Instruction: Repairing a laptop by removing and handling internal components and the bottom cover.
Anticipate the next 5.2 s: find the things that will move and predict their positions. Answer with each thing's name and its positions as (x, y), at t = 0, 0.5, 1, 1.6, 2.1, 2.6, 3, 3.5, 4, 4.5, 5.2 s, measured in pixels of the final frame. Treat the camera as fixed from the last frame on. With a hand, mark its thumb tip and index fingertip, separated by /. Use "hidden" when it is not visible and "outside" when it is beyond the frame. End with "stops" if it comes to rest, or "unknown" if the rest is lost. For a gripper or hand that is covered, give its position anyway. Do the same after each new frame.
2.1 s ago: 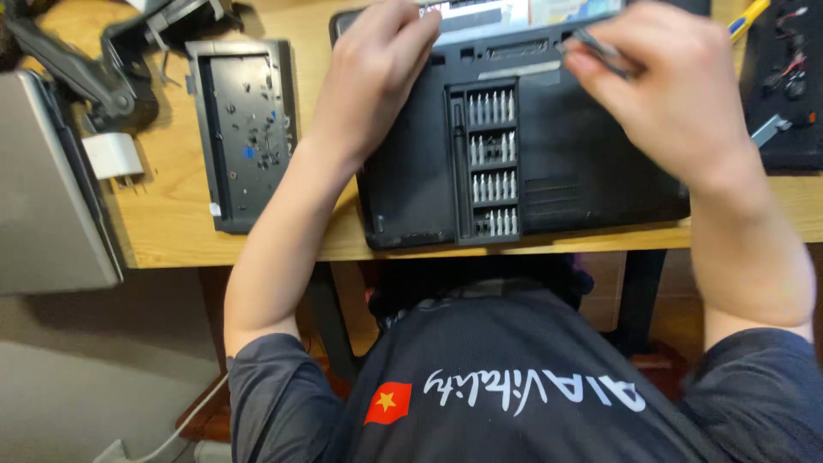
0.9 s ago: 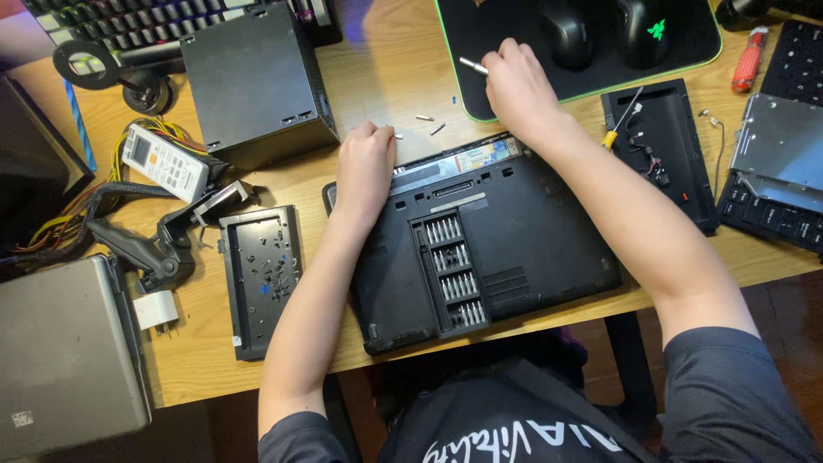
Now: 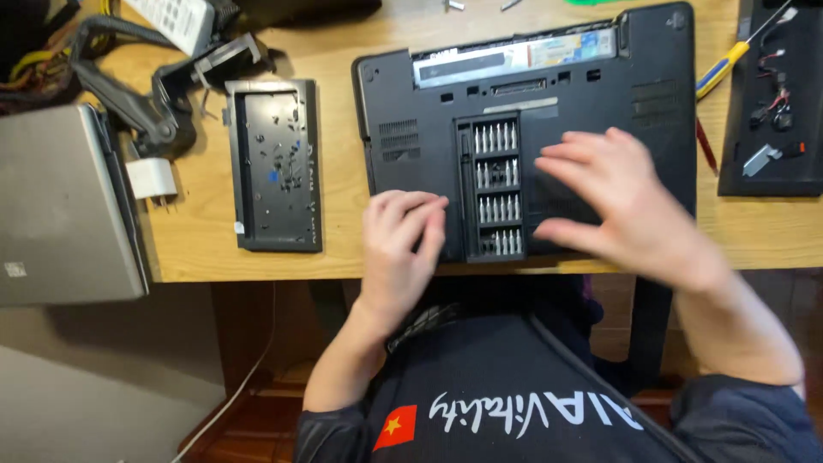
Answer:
black screwdriver bit case: (491, 188) (464, 166) (476, 139) (469, 135) (465, 139) (475, 127) (524, 120) (507, 131) (497, 193) (563, 176) (570, 204)
left hand: (440, 215)/(441, 200) (470, 247)/(431, 187) (467, 216)/(441, 156) (430, 167)/(453, 127) (445, 133)/(492, 98) (456, 133)/(505, 107) (397, 192)/(385, 139) (259, 183)/(248, 135) (436, 169)/(421, 113) (497, 191)/(517, 167) (364, 200)/(401, 204)
right hand: (543, 234)/(545, 163) (490, 248)/(509, 169) (518, 209)/(525, 158) (526, 211)/(532, 169) (473, 233)/(487, 174) (502, 214)/(509, 168) (592, 194)/(560, 151) (586, 180)/(527, 157) (626, 176)/(537, 175) (559, 241)/(588, 139) (594, 270)/(580, 164)

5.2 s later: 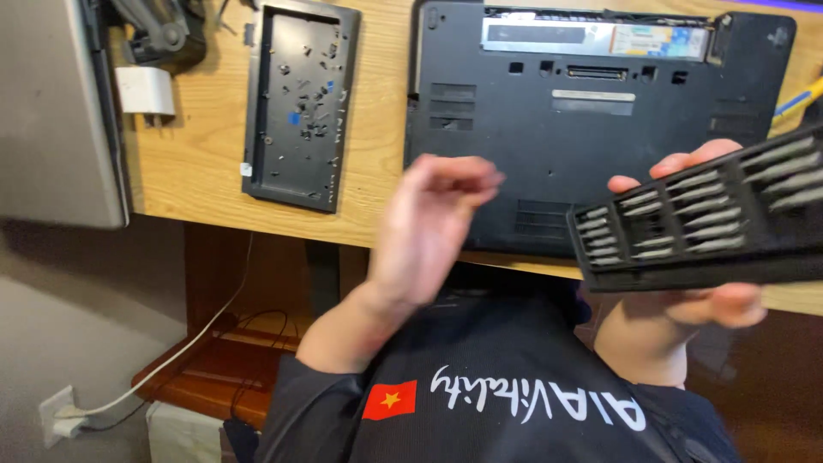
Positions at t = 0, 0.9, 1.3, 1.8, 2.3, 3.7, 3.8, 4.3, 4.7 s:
black screwdriver bit case: (701, 219) (664, 192) (580, 161) (578, 153) stops
small silver screwdriver bit: hidden hidden hidden outside hidden hidden hidden (633, 212) (623, 232)
small silver screwdriver bit: hidden hidden hidden hidden hidden (519, 141) (516, 143) (575, 214) (580, 232)
left hand: (424, 159)/(468, 173) (422, 175)/(429, 152) (549, 260)/(582, 174) (564, 259)/(545, 152) (554, 217)/(553, 152) (517, 152)/(513, 132) (516, 156)/(509, 138) (575, 216)/(585, 192) (584, 233)/(591, 210)
right hand: (699, 297)/(705, 172) (617, 221)/(736, 177) (605, 235)/(601, 187) unknown

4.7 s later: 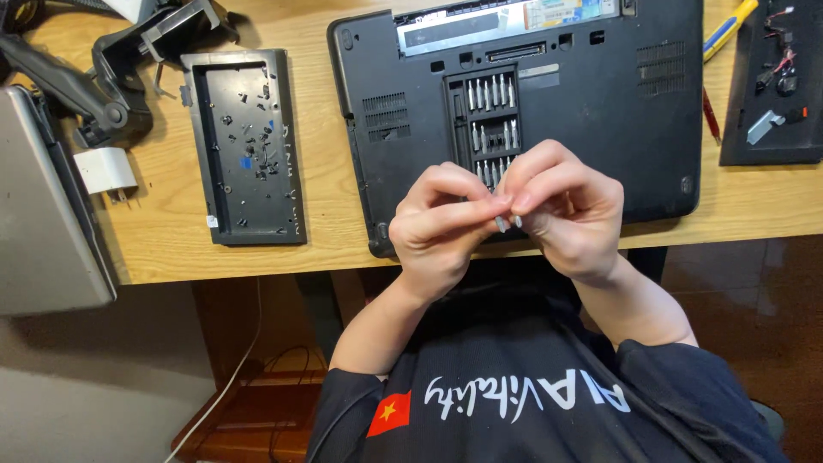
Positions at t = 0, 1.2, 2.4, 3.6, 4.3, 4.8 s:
small silver screwdriver bit: (500, 224) (497, 188) hidden hidden hidden hidden
left hand: (508, 224)/(501, 203) (490, 194)/(491, 171) (471, 185)/(487, 142) (459, 179)/(481, 130) (458, 183)/(498, 134) (427, 180)/(461, 130)
right hand: (514, 218)/(522, 207) (573, 184)/(563, 171) (497, 126)/(504, 114) (506, 159)/(495, 130) outside unknown

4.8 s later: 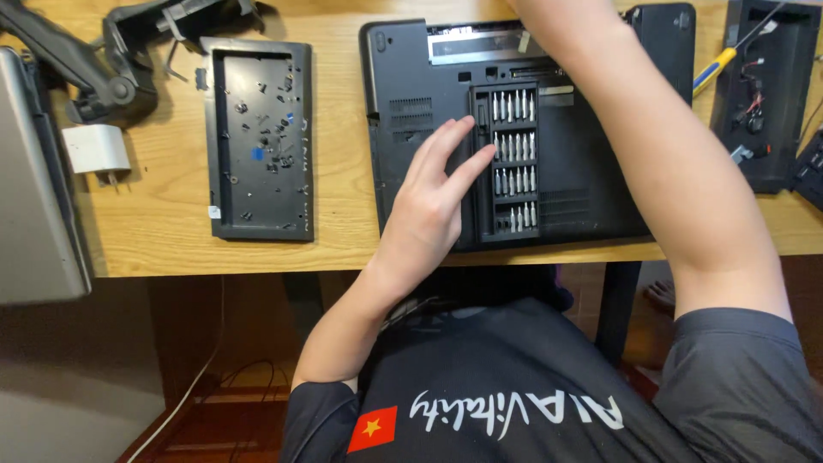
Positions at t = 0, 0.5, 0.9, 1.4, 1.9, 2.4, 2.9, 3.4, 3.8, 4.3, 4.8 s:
small silver screwdriver bit: hidden hidden hidden hidden (523, 198) (525, 223) (515, 224) (522, 222) (526, 220) (510, 224) (503, 220)
left hand: (448, 195)/(490, 150) (456, 186)/(480, 154) (476, 235)/(494, 206) (487, 254)/(501, 229) (493, 255)/(501, 231) (475, 263)/(497, 229) (483, 256)/(499, 230) (491, 255)/(511, 228) (489, 252)/(512, 228) (482, 257)/(500, 225) (486, 249)/(488, 229)

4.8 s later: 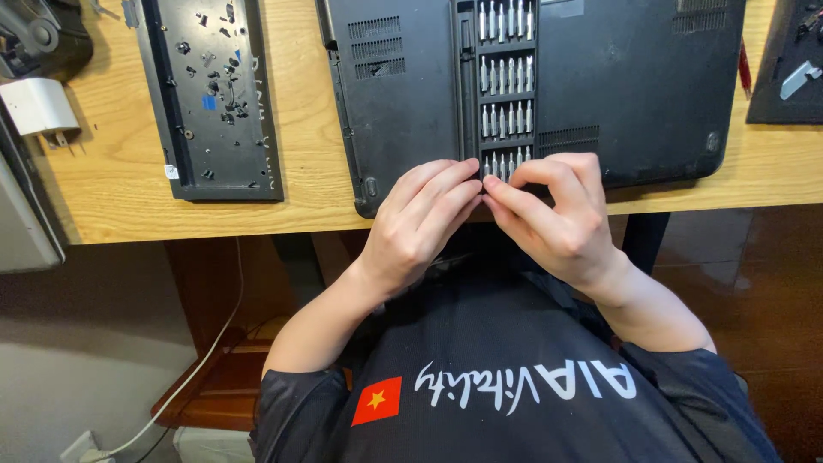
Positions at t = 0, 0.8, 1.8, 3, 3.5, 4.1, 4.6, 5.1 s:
silver precision screwdriver handle: hidden hidden hidden outside outside outside (589, 54) (590, 54)
left hand: (475, 199)/(473, 175) (463, 209)/(487, 170) (497, 181)/(502, 138) (491, 113)/(486, 51) (521, 150)/(522, 80) (469, 131)/(458, 78) (479, 109)/(473, 58) (479, 105)/(479, 58)
right hand: (494, 195)/(491, 182) (513, 199)/(504, 180) (512, 205)/(524, 164) (515, 177)/(526, 145) outside outside (585, 64)/(564, 57) (578, 70)/(558, 57)

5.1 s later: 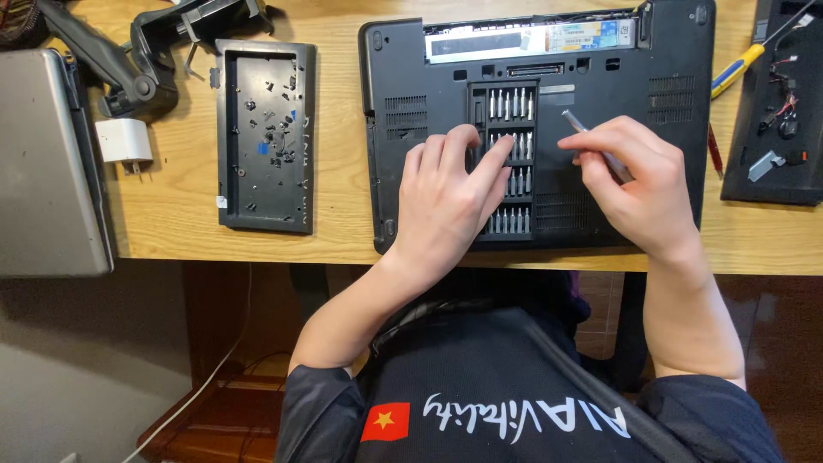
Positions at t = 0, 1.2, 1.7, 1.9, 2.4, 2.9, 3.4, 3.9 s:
black screwdriver bit case: (504, 162) (504, 162) (504, 162) (507, 145) (456, 151) (152, 200) (175, 190) (165, 193)
silver precision screwdriver handle: (597, 144) (604, 249) (621, 219) (636, 182) (597, 170) (586, 172) (597, 156) (599, 174)
left hand: (502, 173)/(505, 137) (536, 251)/(547, 229) (550, 231)/(568, 190) (538, 185)/(529, 116) (465, 201)/(458, 142) (199, 209)/(166, 181) (239, 164)/(217, 148) (243, 125)/(230, 116)
right hand: (586, 151)/(570, 140) (559, 250)/(553, 230) (576, 225)/(569, 202) (596, 176)/(594, 147) (599, 163)/(603, 143) (595, 163)/(600, 146) (612, 162)/(615, 148) (617, 179)/(620, 163)

